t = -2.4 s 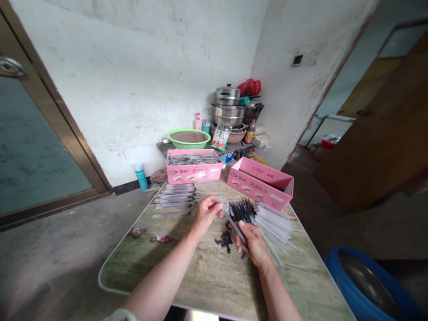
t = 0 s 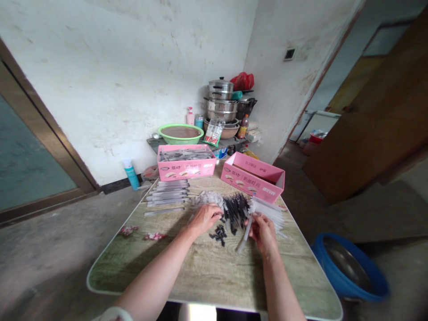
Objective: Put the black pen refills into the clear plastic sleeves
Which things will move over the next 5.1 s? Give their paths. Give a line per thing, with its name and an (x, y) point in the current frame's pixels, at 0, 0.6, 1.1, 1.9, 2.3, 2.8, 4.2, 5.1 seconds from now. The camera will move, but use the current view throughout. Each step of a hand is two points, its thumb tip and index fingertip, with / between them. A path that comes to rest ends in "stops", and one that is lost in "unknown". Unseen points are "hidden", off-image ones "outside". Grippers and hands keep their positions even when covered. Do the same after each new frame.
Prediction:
clear plastic pen sleeve: (248, 228) (240, 219) (231, 217) (257, 213) (241, 214) stops
black pen refill: hidden hidden (219, 203) (235, 217) hidden hidden hidden hidden
left hand: (221, 216)/(225, 217) (222, 214)/(225, 216) (224, 209)/(221, 212) (226, 222)/(228, 226) (221, 203)/(229, 211) (215, 197)/(218, 196) (224, 207)/(222, 206) (225, 209)/(223, 209)
right hand: (253, 213)/(252, 218) (240, 222)/(241, 228) (230, 217)/(232, 229) (263, 210)/(258, 214) (245, 211)/(239, 214) (247, 213)/(245, 212) (247, 213)/(244, 211) (242, 213)/(240, 211)

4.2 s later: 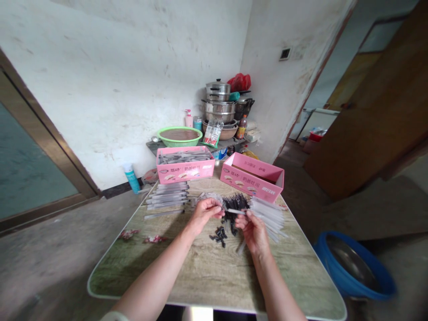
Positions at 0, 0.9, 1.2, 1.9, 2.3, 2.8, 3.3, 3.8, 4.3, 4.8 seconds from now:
clear plastic pen sleeve: (241, 212) (237, 213) (238, 212) (238, 211) (238, 212) (237, 213) (237, 213) (237, 214) (243, 221) (240, 212)
left hand: (223, 208)/(221, 207) (224, 210)/(222, 210) (221, 205)/(222, 209) (222, 206)/(221, 210) (224, 209)/(222, 209) (224, 207)/(222, 213) (225, 210)/(222, 216) (227, 216)/(222, 217) (222, 217)/(224, 218) (204, 202)/(206, 203)

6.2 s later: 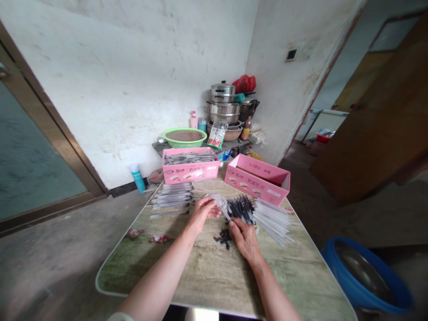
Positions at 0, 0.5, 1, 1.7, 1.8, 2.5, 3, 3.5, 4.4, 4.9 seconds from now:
clear plastic pen sleeve: (231, 221) (230, 221) (228, 221) (222, 206) (188, 189) (180, 193) (174, 196) stops
clear plastic pen sleeve: (247, 248) (247, 248) (247, 248) (247, 248) (247, 248) (247, 248) (250, 244) (247, 226) (251, 218) (252, 218)
clear pen cap: (220, 205) (222, 209) (222, 212) (211, 198) hidden hidden hidden hidden hidden hidden
left hand: (219, 201)/(217, 203) (223, 206)/(221, 209) (225, 207)/(219, 214) (205, 192)/(205, 197) (183, 186)/(184, 189) (168, 189)/(164, 182) (192, 193)/(195, 186) (213, 204)/(217, 199) (230, 222)/(234, 224) (227, 225)/(226, 225)
right hand: (232, 222)/(227, 223) (232, 222)/(227, 223) (230, 224)/(226, 227) (235, 220)/(232, 221) (237, 220)/(234, 218) (271, 217)/(266, 221) (253, 236)/(252, 225) (252, 217)/(256, 204) (262, 214)/(263, 218) (261, 215)/(263, 218)

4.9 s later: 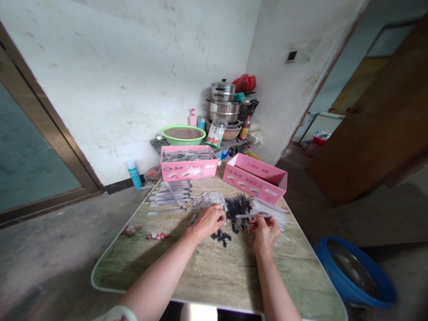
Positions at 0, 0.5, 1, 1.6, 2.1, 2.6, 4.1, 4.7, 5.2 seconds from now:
clear plastic pen sleeve: (250, 216) (250, 217) (250, 216) (253, 211) (255, 212) (251, 212) (243, 210) (234, 214) (233, 214)
black pen refill: hidden (221, 215) (219, 209) (217, 201) (227, 208) (227, 210) hidden hidden hidden
left hand: (225, 223)/(224, 223) (220, 219)/(219, 219) (212, 212)/(213, 215) (210, 204)/(208, 208) (215, 209)/(212, 212) (218, 210)/(217, 212) (217, 214)/(217, 213) (219, 206)/(216, 205) (220, 207)/(217, 206)
right hand: (258, 214)/(260, 217) (257, 213)/(260, 216) (257, 213)/(259, 216) (259, 212)/(261, 214) (259, 213)/(262, 215) (256, 213)/(258, 214) (248, 215)/(249, 214) (241, 217)/(242, 217) (240, 217)/(241, 217)

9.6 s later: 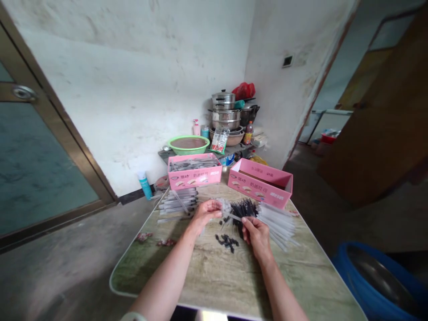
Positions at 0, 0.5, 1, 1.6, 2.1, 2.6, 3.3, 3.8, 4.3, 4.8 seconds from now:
clear plastic pen sleeve: (235, 218) (235, 219) (244, 218) (248, 231) (246, 233) (233, 225) (234, 230) (234, 229) (232, 225) (234, 224)
clear pen cap: hidden hidden hidden hidden (219, 208) (225, 217) (229, 225) (230, 222) stops
left hand: (223, 213)/(221, 209) (222, 212)/(222, 211) (214, 207)/(215, 206) (211, 214)/(212, 212) (221, 211)/(222, 209) (225, 213)/(228, 212) (233, 221)/(231, 224) (233, 217)/(233, 218) (232, 213)/(231, 218) (231, 213)/(233, 216)
right hand: (244, 218)/(243, 229) (244, 219)/(244, 227) (252, 217)/(253, 219) (255, 216)/(251, 215) (243, 221)/(238, 220) (234, 226)/(229, 224) (235, 229)/(236, 242) (235, 227)/(237, 241) (232, 227)/(231, 233) (236, 224)/(236, 238)

